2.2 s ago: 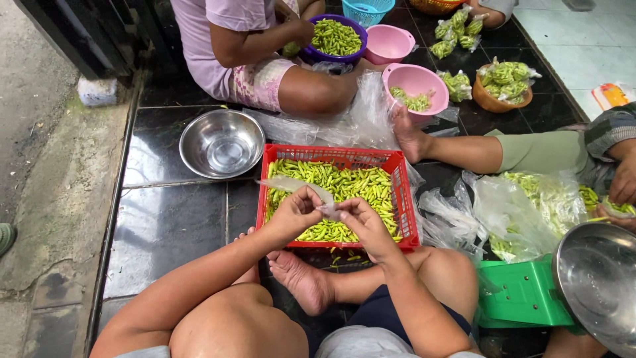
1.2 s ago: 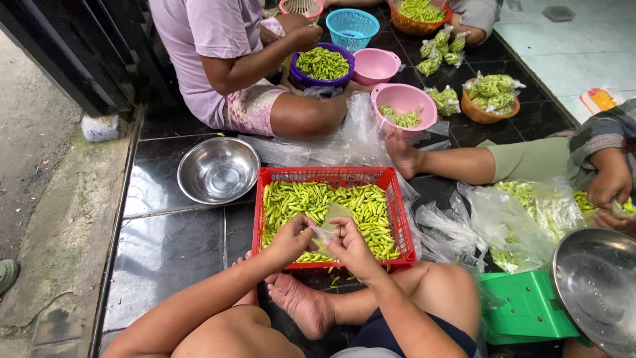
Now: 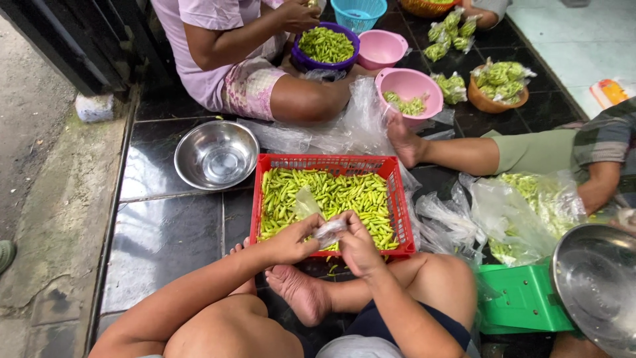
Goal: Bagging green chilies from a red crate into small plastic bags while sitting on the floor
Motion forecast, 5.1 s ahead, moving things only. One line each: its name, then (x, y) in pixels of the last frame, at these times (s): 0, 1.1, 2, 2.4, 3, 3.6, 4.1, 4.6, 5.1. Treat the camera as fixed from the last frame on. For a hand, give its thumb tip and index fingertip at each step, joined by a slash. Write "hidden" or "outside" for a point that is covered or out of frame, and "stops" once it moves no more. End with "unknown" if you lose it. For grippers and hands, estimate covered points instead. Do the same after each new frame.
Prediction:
small clear plastic bag: (318, 219) (325, 234) (309, 206) (300, 199) (298, 200) (307, 200) (311, 199) stops
handful of green chilies: hidden hidden hidden hidden hidden (339, 179) (319, 192) (312, 199) (315, 200)
left hand: (320, 245)/(323, 231) (318, 231)/(309, 230) (320, 222)/(312, 192) (314, 208)/(299, 186) (312, 210)/(296, 186) (319, 211)/(303, 194) (326, 210)/(311, 190) stops
right hand: (335, 225)/(341, 222) (328, 233)/(329, 217) (328, 204)/(325, 197) (286, 231)/(284, 221) (291, 232)/(289, 220) (333, 188)/(330, 176) (319, 202)/(313, 188) (309, 196)/(299, 190) (323, 192)/(320, 187)

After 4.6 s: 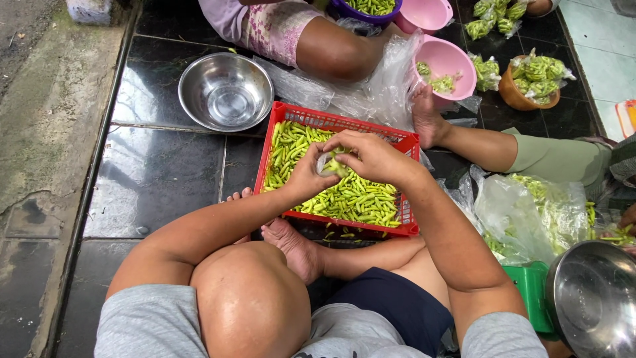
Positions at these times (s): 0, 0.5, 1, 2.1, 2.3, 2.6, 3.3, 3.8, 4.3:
small clear plastic bag: (331, 164) (326, 165) (316, 180) (318, 175) (321, 180) (323, 179) (316, 177) (314, 180) (309, 173)
left hand: (342, 177)/(330, 150) (337, 179)/(325, 153) (318, 172)/(314, 166) (314, 166)/(306, 166) (320, 172)/(313, 165) (320, 175)/(314, 170) (313, 171)/(308, 161) (314, 168)/(308, 166) (305, 158)/(300, 158)
right hand: (334, 159)/(325, 150) (340, 157)/(337, 151) (328, 180)/(329, 163) (326, 177)/(333, 162) (328, 174)/(332, 169) (330, 183)/(330, 178) (331, 195)/(332, 174) (311, 210)/(325, 185) (335, 185)/(331, 173)

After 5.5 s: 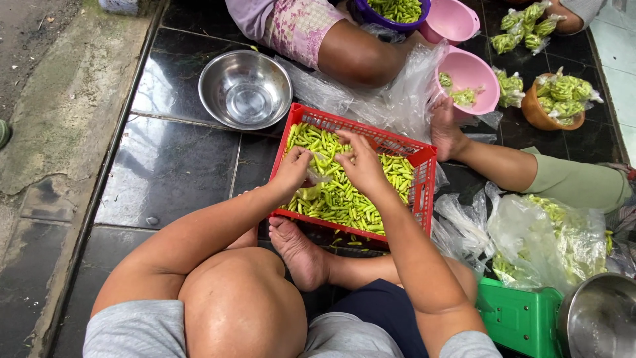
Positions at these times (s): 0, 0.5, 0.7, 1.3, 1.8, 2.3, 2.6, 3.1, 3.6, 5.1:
small clear plastic bag: (314, 179) (321, 175) (325, 174) (335, 177) (325, 182) (325, 184) (323, 185) (323, 184) (325, 187) (329, 185)
handful of green chilies: (341, 156) (328, 170) (330, 166) hidden hidden hidden hidden hidden hidden hidden
left hand: (311, 154)/(313, 155) (318, 156)/(319, 155) (320, 154)/(320, 154) (330, 164)/(327, 161) (323, 166)/(320, 163) (324, 169)/(319, 167) (324, 167)/(319, 164) (327, 164)/(321, 166) (330, 165)/(323, 171) (330, 164)/(328, 162)
right hand: (338, 159)/(334, 137) (342, 166)/(332, 162) (343, 170)/(334, 159) (351, 167)/(354, 158) (357, 172)/(358, 162) (353, 215)/(378, 191) (347, 219)/(368, 195) (350, 214)/(361, 199) (350, 214)/(356, 209) (327, 207)/(336, 181)

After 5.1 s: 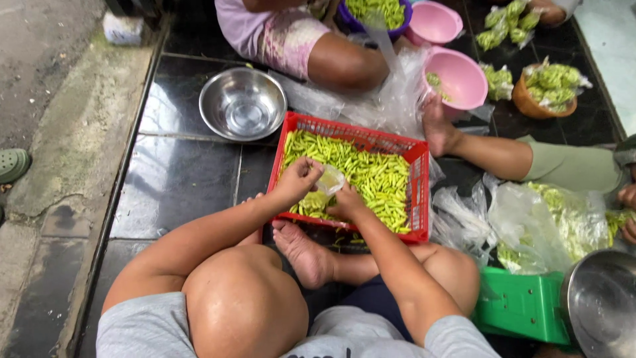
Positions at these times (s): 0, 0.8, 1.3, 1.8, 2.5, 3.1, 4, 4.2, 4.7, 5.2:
small clear plastic bag: (323, 188) (326, 182) (325, 181) (320, 183) (325, 172) (368, 170) (380, 117) (367, 99) (412, 214) (412, 216)
handful of green chilies: hidden (368, 172) (334, 166) hidden hidden hidden hidden hidden hidden hidden
left hand: (322, 168)/(320, 167) (324, 164)/(320, 158) (322, 160)/(322, 159) (315, 160)/(315, 159) (323, 147)/(320, 135) (432, 113)/(445, 83) (375, 101)/(399, 120) (382, 104)/(397, 124) (406, 239)/(452, 183) (407, 210)/(410, 139)
right hand: (325, 211)/(332, 185) (362, 177)/(361, 169) (335, 176)/(324, 149) (333, 168)/(311, 143) (348, 168)/(352, 164) (352, 194)/(353, 170) (414, 162)/(407, 139) (420, 164)/(408, 159) (394, 181)/(388, 176) (424, 194)/(419, 199)

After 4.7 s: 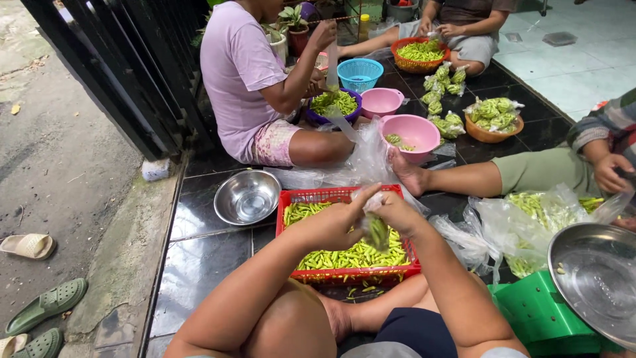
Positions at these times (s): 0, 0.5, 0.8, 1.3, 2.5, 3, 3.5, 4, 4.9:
small clear plastic bag: (374, 224) (371, 224) (371, 209) (361, 217) (372, 228) (376, 258) (370, 254) (362, 274) hidden
left hand: (364, 237)/(380, 188) (362, 219)/(352, 171) (364, 200)/(349, 166) (365, 223)/(379, 182) (370, 222)/(370, 211) (372, 247)/(369, 244) (370, 234)/(378, 211) (367, 234)/(377, 200) (361, 208)/(349, 155)
right hand: (360, 207)/(355, 205) (373, 205)/(372, 210) (374, 207)/(364, 204) (368, 219)/(383, 178) (372, 214)/(383, 221) (377, 246)/(373, 243) (373, 270)/(379, 233) (364, 279)/(361, 258) (403, 193)/(409, 186)

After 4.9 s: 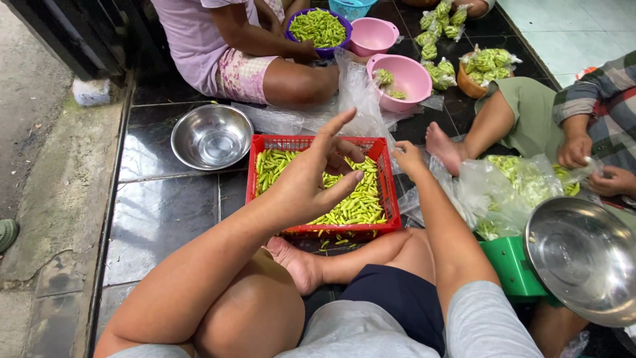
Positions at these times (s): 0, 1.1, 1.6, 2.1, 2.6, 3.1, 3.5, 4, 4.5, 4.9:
bundle of clear plastic bags: hidden (383, 92) (426, 143) (433, 202) (422, 216) stops
small clear plastic bag: hidden hidden hidden (363, 156) (341, 153) (327, 148) (340, 162) (346, 179) (350, 172) (350, 177)
left hand: (359, 176)/(352, 108) (332, 150)/(301, 88) (358, 186)/(358, 165) (354, 151)/(335, 163) (365, 162)/(342, 168) (355, 191)/(349, 174) (350, 182)/(345, 172) (338, 177)/(337, 165) (336, 173)/(338, 158) (340, 196)/(348, 172)
right hand: (385, 148)/(392, 141) (428, 81)/(443, 69) (484, 86)/(493, 77) (465, 173)/(492, 161) (347, 170)/(353, 155) (354, 176)/(362, 172) (363, 174)/(361, 174) (363, 180)/(361, 186) (361, 184)/(355, 193) (366, 180)/(362, 182)

